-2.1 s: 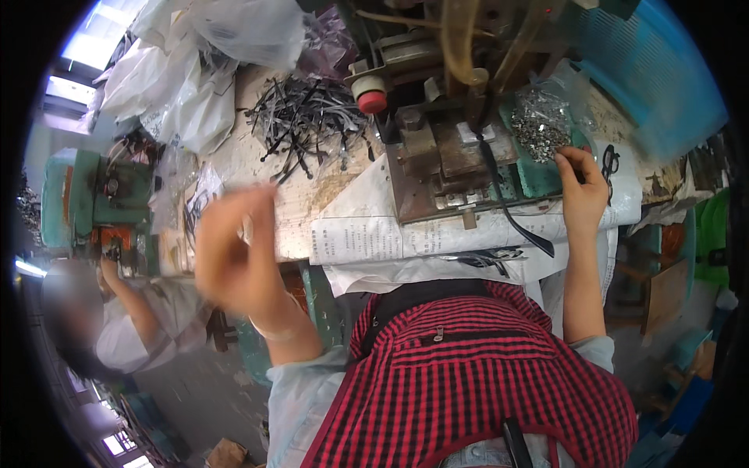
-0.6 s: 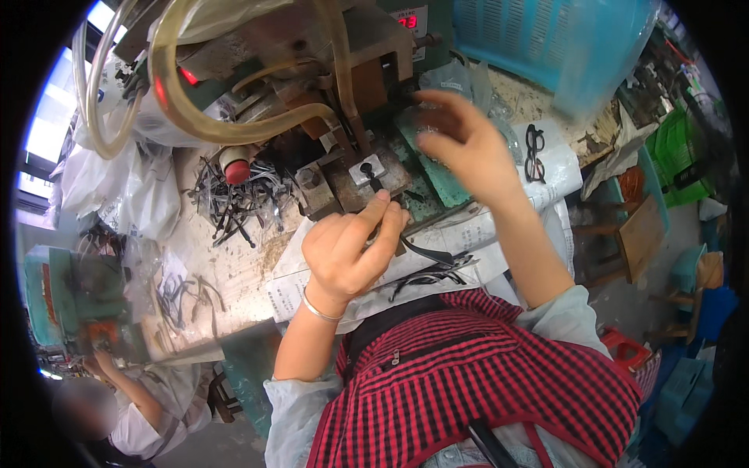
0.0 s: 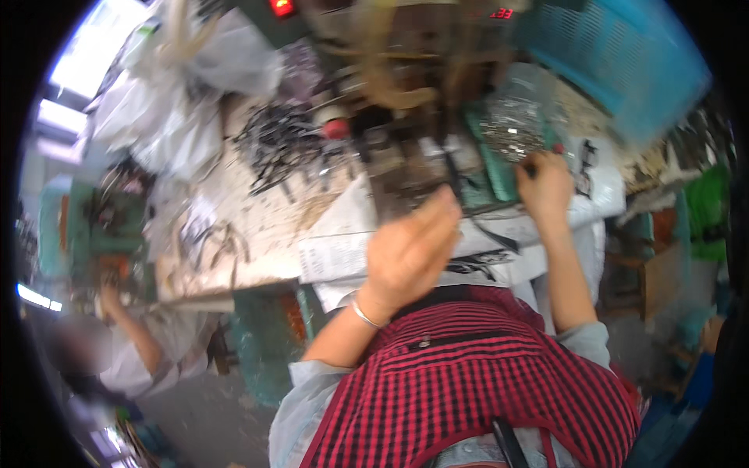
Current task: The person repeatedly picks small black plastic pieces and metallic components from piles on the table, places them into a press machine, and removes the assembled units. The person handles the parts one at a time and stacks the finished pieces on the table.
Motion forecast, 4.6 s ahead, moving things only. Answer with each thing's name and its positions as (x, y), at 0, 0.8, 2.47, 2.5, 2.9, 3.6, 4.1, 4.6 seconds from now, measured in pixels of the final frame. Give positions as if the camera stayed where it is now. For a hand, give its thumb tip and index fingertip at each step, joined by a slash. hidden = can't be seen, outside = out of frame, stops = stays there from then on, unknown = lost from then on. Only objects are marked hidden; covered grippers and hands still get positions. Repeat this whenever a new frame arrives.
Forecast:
black eyeglass temple arm: hidden (265, 182) (474, 218) (472, 217) (472, 207) (472, 207) (472, 207) hidden
translucent gray eyeglass temple arm: hidden hidden hidden hidden hidden (271, 167) (289, 167) (469, 221)
left hand: (447, 232)/(452, 213) (271, 208)/(272, 203) (465, 193)/(463, 190) (465, 193)/(463, 191) (381, 260)/(381, 243) (276, 168)/(272, 158) (288, 164)/(291, 164) (461, 204)/(467, 204)
right hand: (522, 169)/(527, 168) (575, 196)/(576, 187) (537, 169)/(536, 152) (532, 176)/(531, 161) (535, 169)/(540, 165) (557, 188)/(558, 178) (452, 138)/(469, 103) (508, 120)/(518, 84)

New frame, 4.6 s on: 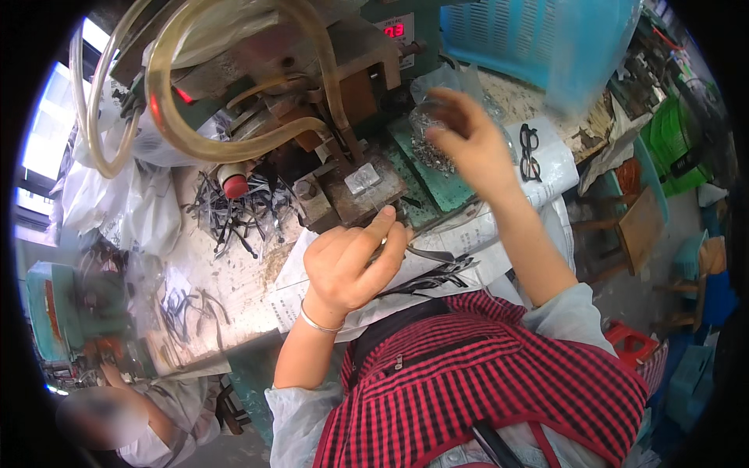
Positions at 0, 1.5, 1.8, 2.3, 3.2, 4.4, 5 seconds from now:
small black-handled pick tool: hidden (253, 248) (271, 240) hidden hidden (275, 240) hidden
black eyeglass temple arm: hidden (235, 236) (250, 232) (353, 260) (393, 229) (393, 229) hidden
left hand: (397, 228)/(399, 228) (248, 237)/(246, 236) (244, 226)/(256, 230) (351, 219)/(341, 220) (341, 271)/(339, 260) (257, 229)/(265, 230) (336, 222)/(330, 220)
right hand: (429, 134)/(433, 95) (422, 167)/(417, 156) (376, 167)/(384, 132) (405, 187)/(397, 147) (464, 172)/(468, 168) (378, 162)/(386, 127) (382, 199)/(373, 135)

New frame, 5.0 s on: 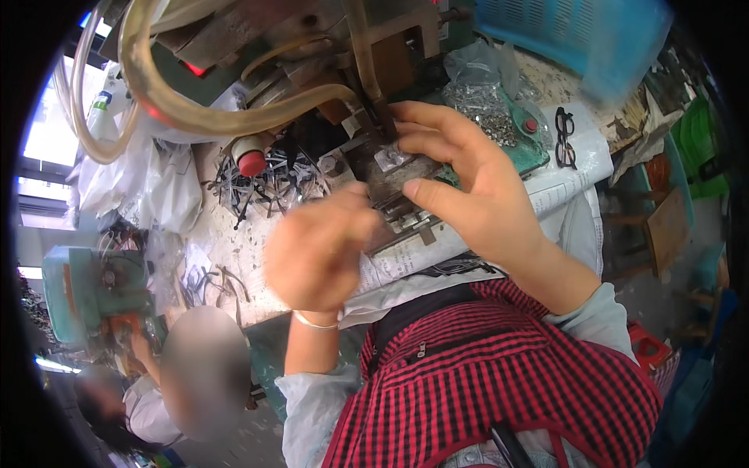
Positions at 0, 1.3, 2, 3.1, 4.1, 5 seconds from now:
small black-handled pick tool: hidden hidden (276, 242) (283, 179) (291, 221) (267, 187)
black eyeglass temple arm: hidden hidden (268, 228) (217, 176) (231, 226) (208, 186)
left hand: (360, 206)/(353, 203) (301, 157)/(293, 166) (272, 217)/(271, 227) (236, 159)/(242, 149) (246, 206)/(258, 198) (213, 166)/(225, 159)
right hand: (411, 180)/(401, 110) (502, 122)/(498, 109) (423, 133)/(424, 105) (488, 130)/(483, 123) (490, 134)/(475, 130) (390, 163)/(402, 100)

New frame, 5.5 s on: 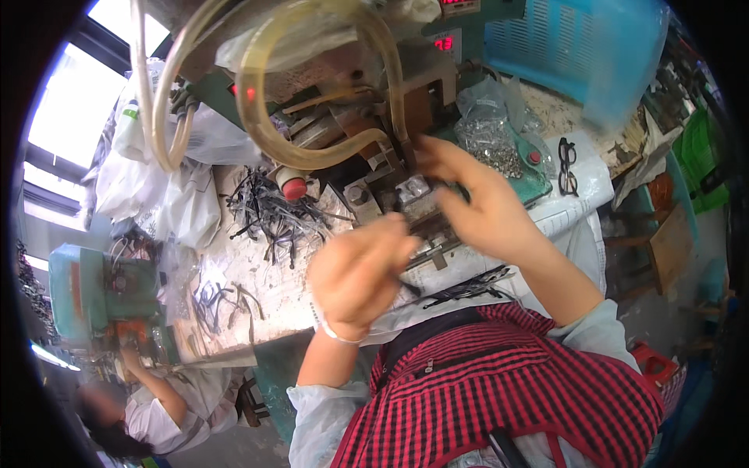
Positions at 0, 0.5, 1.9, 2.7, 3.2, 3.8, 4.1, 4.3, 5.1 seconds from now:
black eyeglass temple arm: (398, 276) (444, 247) (455, 242) hidden hidden hidden hidden hidden hidden
clear eyeglass temple arm: hidden hidden (269, 206) (439, 247) (455, 252) (462, 239) (462, 239) (462, 239) hidden
dark eyeglass temple arm: hidden hidden hidden hidden hidden hidden (264, 272) (219, 299) hidden
left hand: (399, 233)/(393, 230) (449, 227)/(446, 226) (280, 203)/(280, 207) (431, 232)/(423, 227) (444, 221)/(444, 219) (262, 256)/(248, 251) (263, 278)/(258, 278) (226, 302)/(219, 301) (281, 245)/(306, 236)
right hand: (447, 191)/(427, 138) (515, 162)/(506, 151) (494, 178)/(491, 165) (477, 185)/(465, 161) (510, 186)/(514, 179) (498, 158)/(498, 152) (550, 182)/(550, 173) (552, 192)/(551, 183) (414, 194)/(421, 144)

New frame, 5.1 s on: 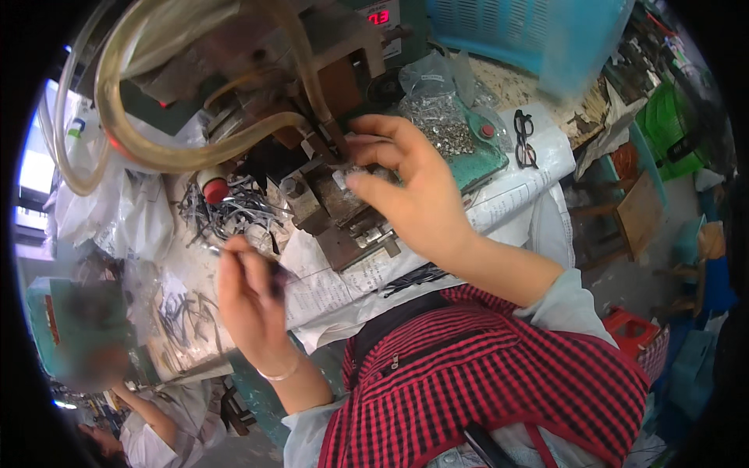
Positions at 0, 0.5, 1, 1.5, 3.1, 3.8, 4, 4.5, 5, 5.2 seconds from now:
small black-handled pick tool: (277, 278) (400, 255) (402, 265) hidden hidden hidden hidden (253, 246) (267, 241) hidden
dark purple eyeglass temple arm: (243, 253) (389, 224) (405, 227) (405, 227) hidden hidden hidden hidden hidden hidden
clear eyeglass temple arm: hidden hidden hidden hidden hidden hidden hidden (240, 229) (259, 227) (389, 243)
left hand: (225, 249)/(248, 238) (369, 189)/(394, 205) (379, 239)/(399, 238) (236, 262)/(230, 268) (388, 209)/(386, 209) (227, 277)/(219, 270) (247, 266)/(244, 264) (237, 231)/(241, 226) (257, 237)/(248, 233) (380, 221)/(375, 218)
right hand: (354, 181)/(359, 126) (472, 141)/(462, 128) (455, 161)/(459, 157) (448, 144)/(448, 136) (477, 141)/(467, 128) (459, 137)/(459, 133) (464, 144)/(462, 136) (391, 148)/(387, 125) (357, 175)/(363, 122) (420, 159)/(410, 123)

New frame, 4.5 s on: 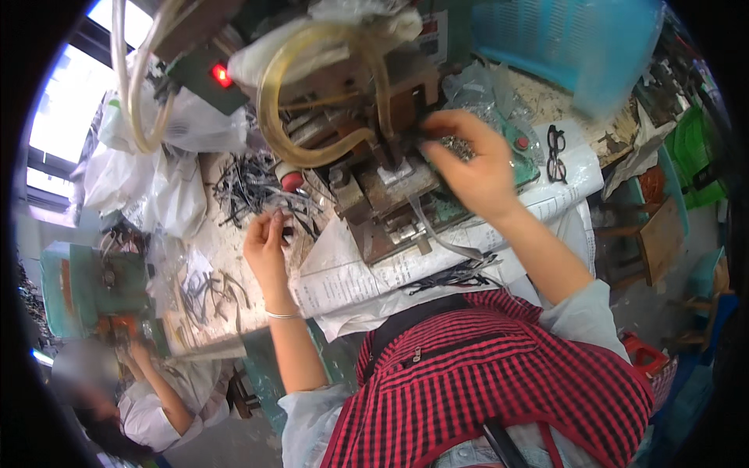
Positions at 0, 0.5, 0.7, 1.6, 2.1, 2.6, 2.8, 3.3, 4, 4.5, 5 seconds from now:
small black-handled pick tool: (287, 233) (311, 225) hidden hidden hidden (304, 221) (300, 222) hidden hidden hidden hidden
clear eyeglass temple arm: (276, 215) (307, 210) (427, 237) (429, 225) (429, 225) (429, 225) (429, 225) hidden hidden hidden hidden
black eyeglass temple arm: hidden hidden hidden hidden (296, 228) (290, 203) (291, 213) (405, 246) (439, 225) stops
brown eyeglass temple arm: hidden hidden hidden hidden hidden hidden hidden hidden hidden (324, 198) (220, 289)
left hand: (273, 217)/(277, 213) (301, 221)/(293, 216) (419, 218)/(415, 214) (362, 255)/(353, 247) (296, 225)/(290, 234) (289, 207)/(289, 200) (273, 213)/(276, 214) (398, 225)/(396, 224) (411, 240)/(410, 233) (318, 204)/(320, 196) (240, 260)/(235, 253)
right hand: (433, 151)/(431, 129) (401, 173)/(409, 124) (458, 164)/(452, 130) (499, 162)/(499, 158) (517, 165)/(515, 159) (426, 153)/(428, 124) (412, 162)/(424, 124) (414, 182)/(405, 123) (501, 171)/(504, 169) (494, 155)/(491, 146) (516, 173)/(515, 163)

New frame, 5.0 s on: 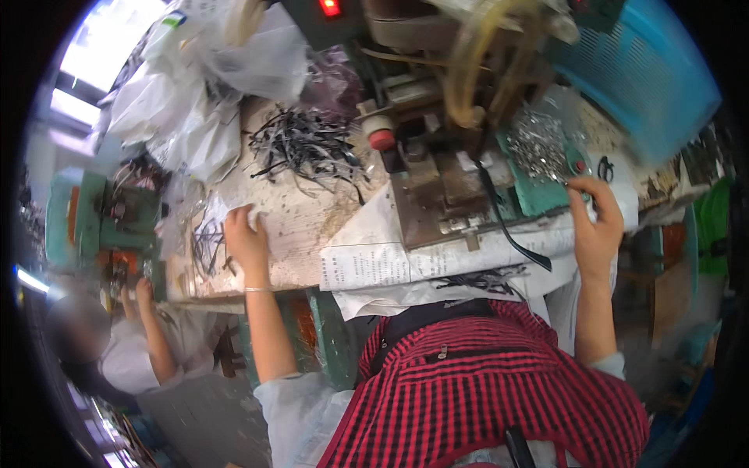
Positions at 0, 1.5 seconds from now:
left hand: (262, 221)/(258, 214) (491, 206)/(500, 203)
right hand: (571, 190)/(572, 181) (540, 188)/(543, 180)

